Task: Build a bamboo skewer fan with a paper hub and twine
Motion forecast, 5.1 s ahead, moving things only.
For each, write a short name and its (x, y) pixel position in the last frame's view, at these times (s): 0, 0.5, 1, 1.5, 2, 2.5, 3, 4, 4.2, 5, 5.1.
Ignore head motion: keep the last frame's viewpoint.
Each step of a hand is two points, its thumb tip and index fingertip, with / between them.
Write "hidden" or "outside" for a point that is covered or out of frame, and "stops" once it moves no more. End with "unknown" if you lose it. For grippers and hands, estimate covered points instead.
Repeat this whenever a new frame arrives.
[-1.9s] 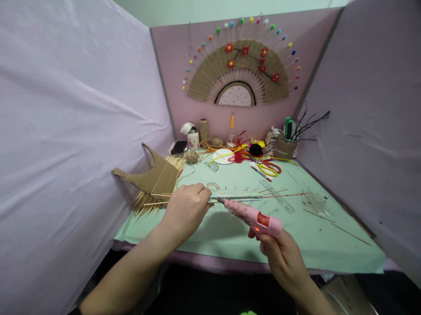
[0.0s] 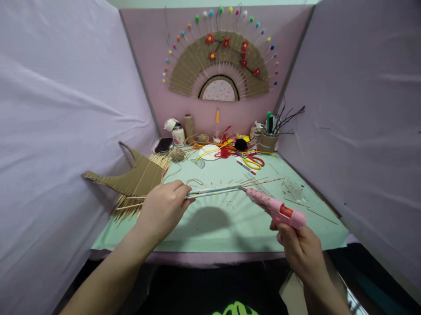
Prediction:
pink hot glue gun: (276, 207) (276, 210) (275, 210) (273, 213) (266, 216) (258, 218) (251, 220) (240, 223) (252, 221) stops
bamboo skewer fan with paper hub: (213, 191) (214, 192) (215, 193) (216, 194) (217, 196) (218, 198) stops
left hand: (190, 196)/(188, 195) (190, 197)/(189, 195) (191, 198)/(189, 195) (191, 199)/(190, 196) (191, 200)/(191, 196) (193, 203)/(192, 199) stops
right hand: (277, 220)/(273, 228) (277, 222)/(267, 220) (276, 222)/(267, 220) (275, 226)/(269, 227) (268, 228)/(260, 227) (261, 232)/(255, 235) (254, 234)/(246, 235) (244, 237)/(236, 233) (253, 235)/(246, 235) (253, 231)/(247, 231) (254, 231)/(248, 229)

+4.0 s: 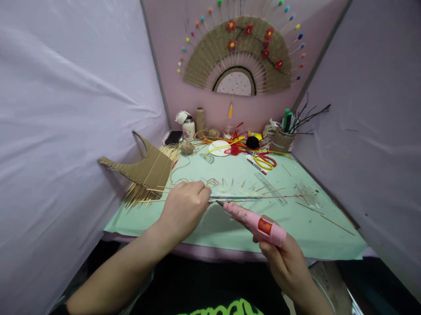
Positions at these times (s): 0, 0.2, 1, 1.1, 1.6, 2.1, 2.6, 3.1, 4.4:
pink hot glue gun: (254, 222) (266, 222) (266, 219) (267, 219) (279, 217) (273, 220) (270, 221) (271, 221) (287, 218)
bamboo skewer fan with paper hub: (233, 198) (233, 198) (233, 196) (233, 196) (231, 193) (232, 193) (232, 193) (231, 192) (229, 190)
right hand: (259, 237)/(248, 232) (268, 236)/(259, 235) (269, 232)/(260, 231) (270, 232)/(261, 229) (280, 231)/(274, 235) (273, 235)/(260, 219) (270, 235)/(255, 217) (270, 235)/(258, 223) (284, 231)/(269, 219)

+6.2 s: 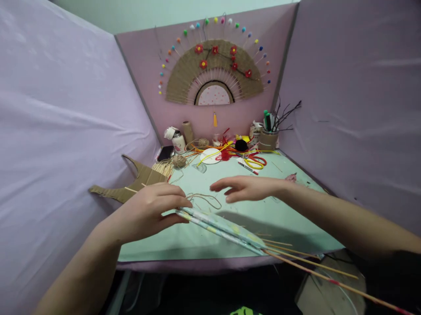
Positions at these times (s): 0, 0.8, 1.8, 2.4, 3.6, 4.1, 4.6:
bamboo skewer fan with paper hub: (222, 229) (214, 185) (211, 173) stops
strand of jute twine: (205, 199) (206, 170) (207, 160) (208, 159) (207, 159) (207, 162) (205, 162)
left hand: (187, 213)/(192, 209) (192, 188)/(185, 189) (191, 176)/(183, 178) (192, 175)/(184, 177) (191, 176)/(184, 176) (188, 173)/(187, 169) (180, 169)/(178, 171)
right hand: (227, 202)/(212, 190) (222, 163)/(224, 167) (236, 154)/(232, 160) (237, 153)/(236, 157) (232, 159)/(230, 158) stops

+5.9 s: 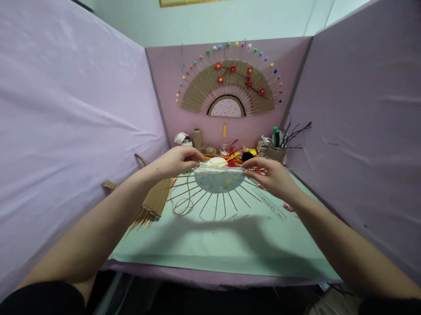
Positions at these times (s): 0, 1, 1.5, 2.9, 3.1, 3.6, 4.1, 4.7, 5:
left hand: (200, 164)/(203, 163) (198, 166)/(199, 167) (195, 168)/(200, 170) (197, 169)/(203, 173) (197, 170)/(203, 173) (197, 170)/(204, 173) (196, 174)/(204, 175) (200, 179)/(204, 175) (199, 175)/(202, 153)
right hand: (243, 170)/(242, 169) (244, 167)/(243, 171) (245, 168)/(244, 171) (243, 172)/(242, 171) (245, 170)/(243, 170) (246, 169)/(243, 172) (250, 172)/(242, 170) (253, 175)/(242, 169) (252, 175)/(241, 170)

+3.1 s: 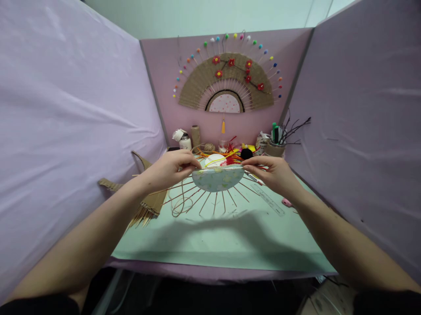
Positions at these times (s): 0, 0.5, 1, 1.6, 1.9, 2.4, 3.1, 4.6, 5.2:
bamboo skewer fan with paper hub: (217, 179) (218, 179) (220, 180) (220, 180) (219, 179) (220, 178) (221, 181) (221, 184) (227, 185)
strand of jute twine: (218, 167) (219, 167) (221, 168) (221, 168) (220, 168) (221, 168) (221, 171) (219, 176) (227, 176)
left hand: (195, 167)/(201, 170) (195, 167)/(202, 169) (194, 171)/(203, 172) (198, 176)/(203, 172) (197, 172)/(200, 150) (199, 176)/(205, 149) (202, 178)/(208, 150) (204, 180)/(210, 153) (202, 183)/(209, 157)
right hand: (243, 166)/(241, 167) (245, 165)/(242, 168) (249, 168)/(240, 167) (252, 171)/(240, 166) (251, 171)/(240, 167) (249, 174)/(245, 155) (239, 171)/(231, 159) (225, 195)/(230, 169) (244, 195)/(257, 173)

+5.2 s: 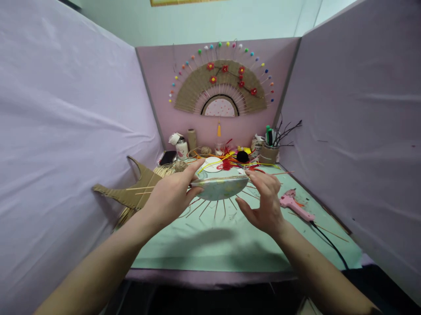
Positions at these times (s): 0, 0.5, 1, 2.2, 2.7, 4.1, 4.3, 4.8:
bamboo skewer fan with paper hub: (221, 188) (220, 193) (222, 199) (223, 213) (223, 215) (228, 211) stops
strand of jute twine: (221, 179) (220, 189) (222, 198) (223, 213) (221, 215) (228, 210) (227, 210) (229, 213)
left hand: (197, 186)/(203, 160) (200, 198)/(204, 180) (197, 203)/(201, 191) (204, 215)/(208, 204) (207, 216)/(215, 205) (206, 213)/(210, 200) (205, 212)/(208, 200) (200, 214)/(203, 205)
right hand: (238, 197)/(249, 176) (244, 203)/(245, 193) (251, 208)/(250, 205) (244, 217)/(238, 214) (236, 226)/(221, 225) (254, 221)/(253, 223) (255, 218)/(252, 219) (258, 212)/(255, 209)

